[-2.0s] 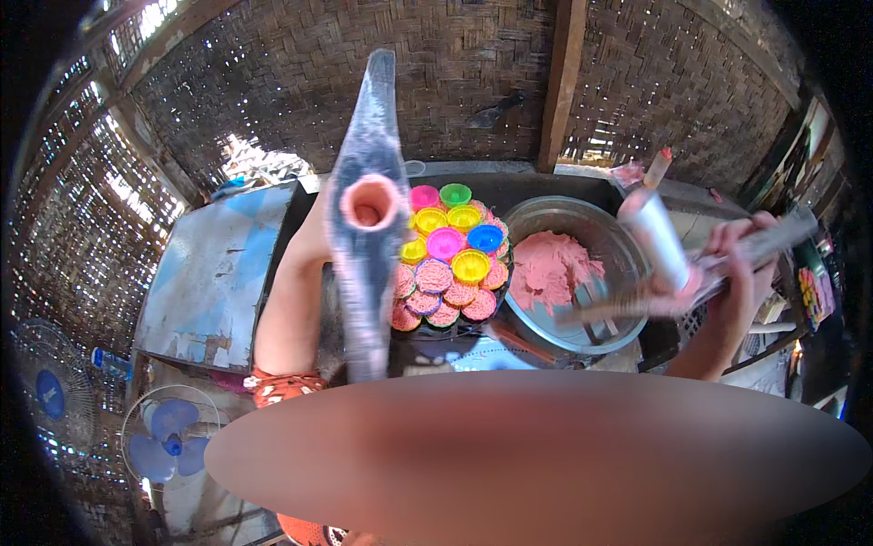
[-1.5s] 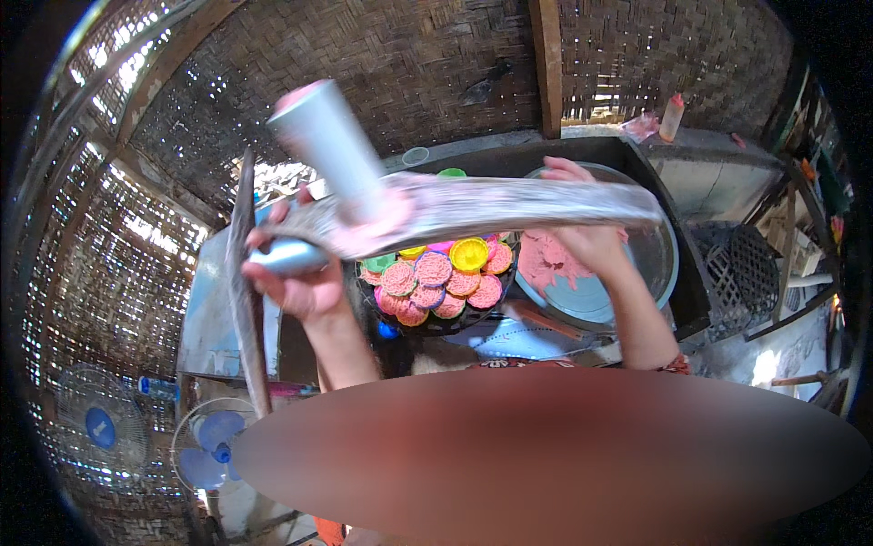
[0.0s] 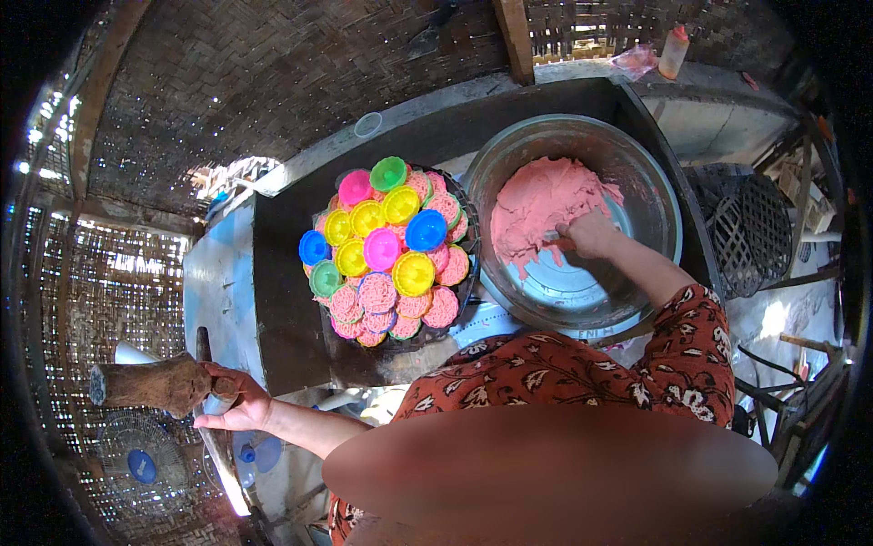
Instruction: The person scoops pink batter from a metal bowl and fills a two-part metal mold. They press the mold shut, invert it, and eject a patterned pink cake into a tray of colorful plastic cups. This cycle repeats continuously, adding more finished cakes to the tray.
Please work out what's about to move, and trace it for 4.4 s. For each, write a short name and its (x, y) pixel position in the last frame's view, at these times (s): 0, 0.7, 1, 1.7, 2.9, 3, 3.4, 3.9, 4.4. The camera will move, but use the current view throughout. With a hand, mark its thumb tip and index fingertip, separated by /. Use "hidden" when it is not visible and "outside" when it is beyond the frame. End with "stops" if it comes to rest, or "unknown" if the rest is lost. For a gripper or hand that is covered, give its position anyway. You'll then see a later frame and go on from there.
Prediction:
dark wooden press handle with metal cylinder: (211, 407) (264, 318) (522, 208) (583, 204) (573, 163) (558, 156) (580, 136) (554, 136) (552, 126)
wooden press handle with white plunger: (153, 382) (422, 304) (552, 223) (542, 290) (532, 247) (526, 238) (602, 218) (585, 201) (575, 217)
batter-coated spatula: (552, 238) (623, 225) (703, 196) (672, 269) (654, 232) (664, 225) (611, 139) (625, 166) (622, 146)
left hand: (194, 423)/(193, 399) (320, 305)/(297, 261) (536, 219)/(515, 168) (599, 223)/(593, 169) (579, 191)/(564, 142) (563, 169)/(559, 138) (593, 157)/(589, 134) (555, 136)/(556, 132) (552, 130)/(560, 128)
right hand: (570, 245)/(570, 235) (663, 262)/(660, 251) (741, 287)/(712, 271) (663, 318)/(660, 297) (708, 314)/(703, 302) (738, 320)/(743, 312) (642, 220)/(644, 202) (654, 225)/(671, 216) (649, 207)/(666, 194)

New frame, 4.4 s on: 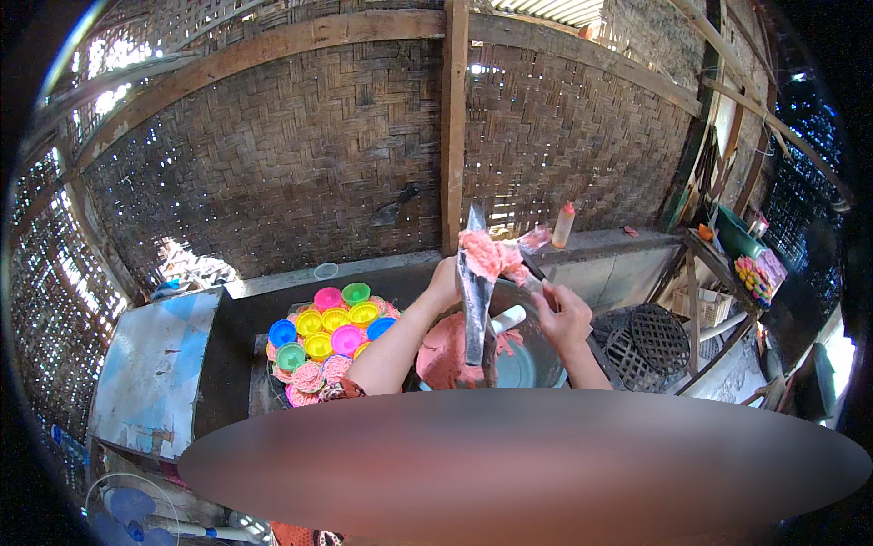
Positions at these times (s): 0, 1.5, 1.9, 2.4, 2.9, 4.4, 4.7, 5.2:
dark wooden press handle with metal cylinder: (476, 268) (408, 258) (413, 258) (424, 263) (415, 277) (365, 347) (267, 400) (290, 325)
wooden press handle with white plunger: (491, 329) (490, 334) (543, 331) (519, 339) (568, 329) (387, 344) (288, 368) (303, 278)
batter-coated spatula: (520, 272) hidden (493, 384) stops
left hand: (476, 270)/(481, 270) (422, 266)/(433, 256) (426, 248)/(439, 258) (440, 255)/(452, 271) (430, 265)/(443, 261) (371, 376)/(361, 358) (152, 332)/(188, 209) (220, 235)/(237, 204)
right hand: (538, 296)/(548, 286) (544, 334)/(458, 337) (569, 354)/(522, 330) (522, 342)/(521, 319) (564, 330)/(574, 306) (397, 401)/(389, 325) (378, 346)/(352, 399) (370, 283)/(361, 350)

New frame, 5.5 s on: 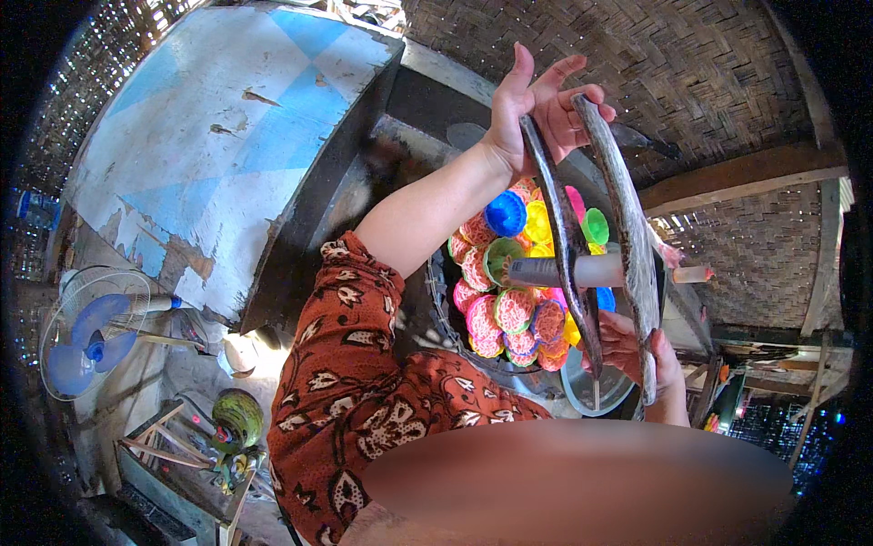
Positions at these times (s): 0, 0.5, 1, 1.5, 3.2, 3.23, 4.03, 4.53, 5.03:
dark wooden press handle with metal cylinder: (569, 269) (565, 247) (553, 257) (589, 262) (552, 213) (554, 214) (670, 231) (660, 409) (679, 404)
wooden press handle with white plunger: (638, 268) (621, 247) (603, 258) (653, 266) (584, 206) (586, 207) (701, 241) (694, 476) (701, 470)
left hand: (505, 46)/(583, 62) (492, 29)/(555, 48) (471, 36)/(532, 55) outside (485, 18)/(520, 43) (487, 20)/(522, 46) (661, 239)/(665, 209) (623, 387)/(634, 376) (681, 420)/(683, 401)
right hand: (666, 332)/(595, 314) (645, 321)/(601, 307) (629, 334)/(590, 295) (679, 350)/(613, 306) (614, 261)/(593, 260) (615, 263)/(593, 263) (678, 311)/(676, 263) (664, 454)/(726, 447) (703, 518)/(713, 510)

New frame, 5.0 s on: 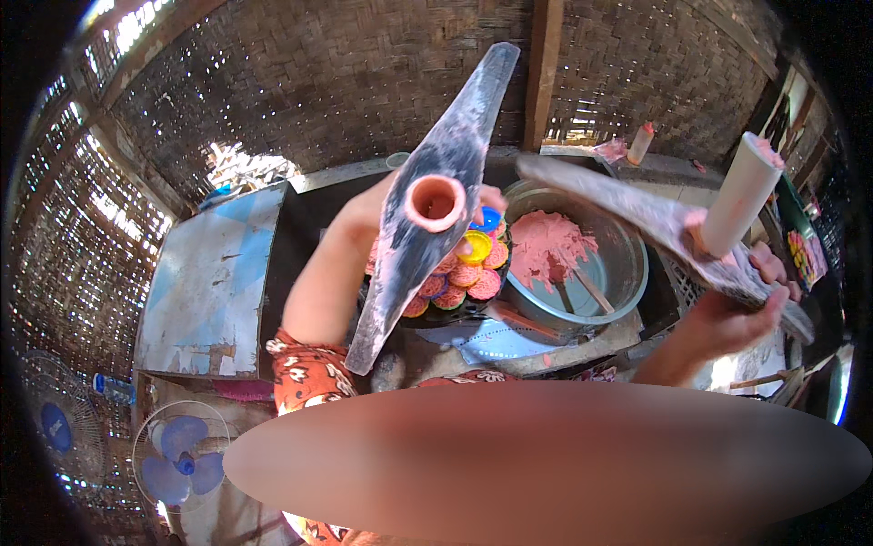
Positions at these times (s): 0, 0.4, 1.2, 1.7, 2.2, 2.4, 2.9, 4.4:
dark wooden press handle with metal cylinder: (431, 203) (256, 240) (249, 379) (271, 410) (366, 372) (427, 312) (544, 242) (544, 211)
wooden press handle with white plunger: (703, 246) (444, 196) (373, 327) (394, 352) (477, 317) (501, 314) (521, 309) (527, 277)
batter-coated spatula: (587, 284) (587, 284) (580, 250) (550, 279) (566, 288) (597, 254) (608, 236) (627, 205)
left hand: (452, 210)/(470, 200) (267, 238)/(281, 192) (260, 394)/(258, 347) (293, 421)/(277, 374) (421, 363)/(387, 329) (469, 305)/(436, 271) (556, 256)/(543, 230) (562, 226)/(545, 208)
right hand: (774, 287)/(785, 267) (551, 249)/(561, 207) (589, 261)/(583, 257) (566, 281)/(560, 276) (590, 282)/(588, 278) (624, 263)/(616, 259) (645, 238)/(627, 228) (620, 217)/(612, 199)

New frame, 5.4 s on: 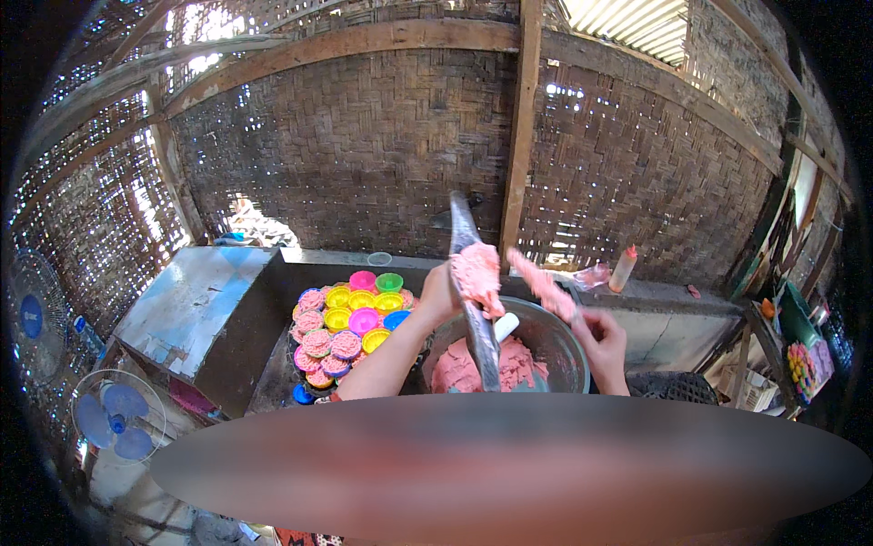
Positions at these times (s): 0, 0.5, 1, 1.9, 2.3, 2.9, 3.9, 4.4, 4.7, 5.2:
dark wooden press handle with metal cylinder: (471, 280) (465, 279) (467, 289) (310, 248) (280, 334) (336, 350) (340, 286) (328, 290) (345, 291) (337, 291)
wooden press handle with white plunger: (494, 336) (491, 352) (488, 348) (423, 345) (467, 345) (374, 334) (392, 278) (349, 252) (366, 261) (357, 268)
batter-coated spatula: (557, 300) (510, 326) (511, 316) (497, 389) stops
left hand: (484, 291)/(481, 273) (475, 280)/(480, 275) (470, 282)/(475, 278) (359, 278)/(358, 257) (315, 327)/(332, 269) (349, 355)/(347, 330) (332, 293)/(346, 248) (276, 203)/(299, 173) (286, 211)/(320, 202) (279, 215)/(303, 214)
right hand: (570, 324)/(574, 315) (540, 338)/(547, 326) (534, 335)/(541, 319) (510, 359)/(499, 339) (519, 362)/(448, 344) (371, 385)/(363, 306) (396, 317)/(393, 328) (414, 262)/(398, 335) (411, 265)/(398, 316) (396, 277)/(399, 312)

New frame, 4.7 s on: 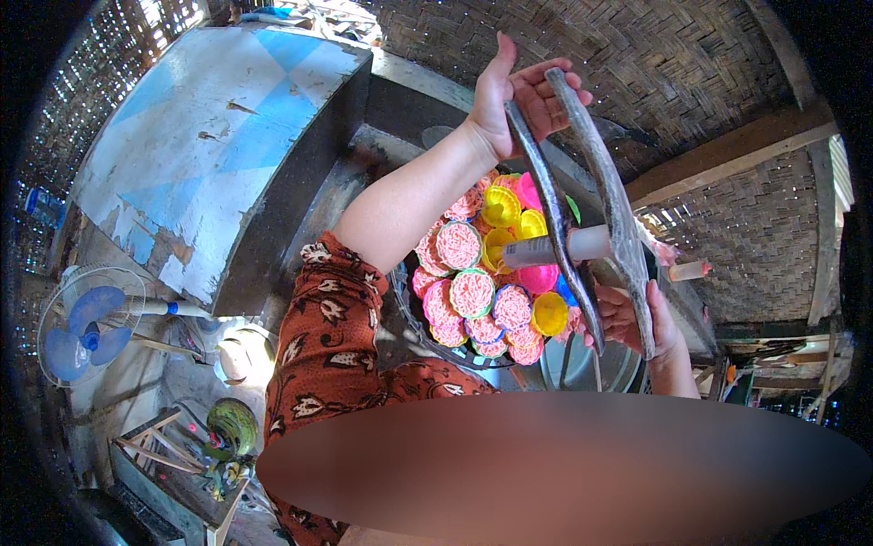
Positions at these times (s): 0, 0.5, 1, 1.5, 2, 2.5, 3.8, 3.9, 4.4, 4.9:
dark wooden press handle with metal cylinder: (562, 247) (541, 230) (540, 243) (543, 250) (563, 195) (520, 193) (509, 192) (507, 184) (614, 174) (684, 284)
wooden press handle with white plunger: (623, 240) (593, 224) (584, 236) (588, 245) (611, 191) (555, 178) (537, 182) (533, 174) (644, 187) (738, 325)
left hand: (492, 35)/(563, 63) (464, 30)/(518, 56) (457, 42)/(504, 70) (446, 30)/(518, 52) outside (428, 25)/(476, 34) (421, 21)/(461, 39) (417, 14)/(465, 27) (555, 91)/(589, 81) (663, 275)/(663, 264)
right hand: (659, 279)/(587, 290) (628, 267)/(580, 274) (619, 279)/(575, 281) (632, 291)/(575, 291) (642, 217)/(596, 238) (594, 209)/(567, 234) (576, 218)/(573, 252) (570, 215)/(567, 245) (652, 252)/(603, 250) (735, 311)/(788, 294)

